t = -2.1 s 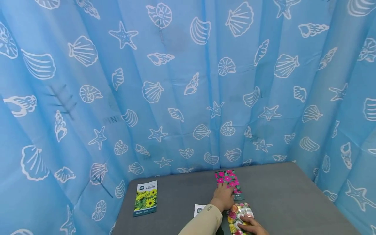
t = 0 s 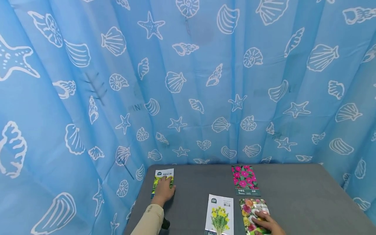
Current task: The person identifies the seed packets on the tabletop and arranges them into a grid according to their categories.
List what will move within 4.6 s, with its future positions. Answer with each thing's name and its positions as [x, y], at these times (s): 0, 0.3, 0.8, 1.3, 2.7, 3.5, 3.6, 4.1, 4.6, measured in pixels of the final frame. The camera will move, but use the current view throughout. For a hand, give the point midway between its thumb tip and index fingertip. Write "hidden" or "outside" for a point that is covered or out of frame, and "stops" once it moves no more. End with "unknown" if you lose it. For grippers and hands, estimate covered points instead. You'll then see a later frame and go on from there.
yellow sunflower seed packet with white top and teal bottom: [163, 183] [163, 183] [163, 183] [163, 183] [166, 181] [169, 180] [170, 180] [172, 180] [174, 179]
left hand: [177, 182] [173, 185] [172, 189] [172, 189] [176, 188] [178, 188] [179, 188] [181, 187] [183, 187]

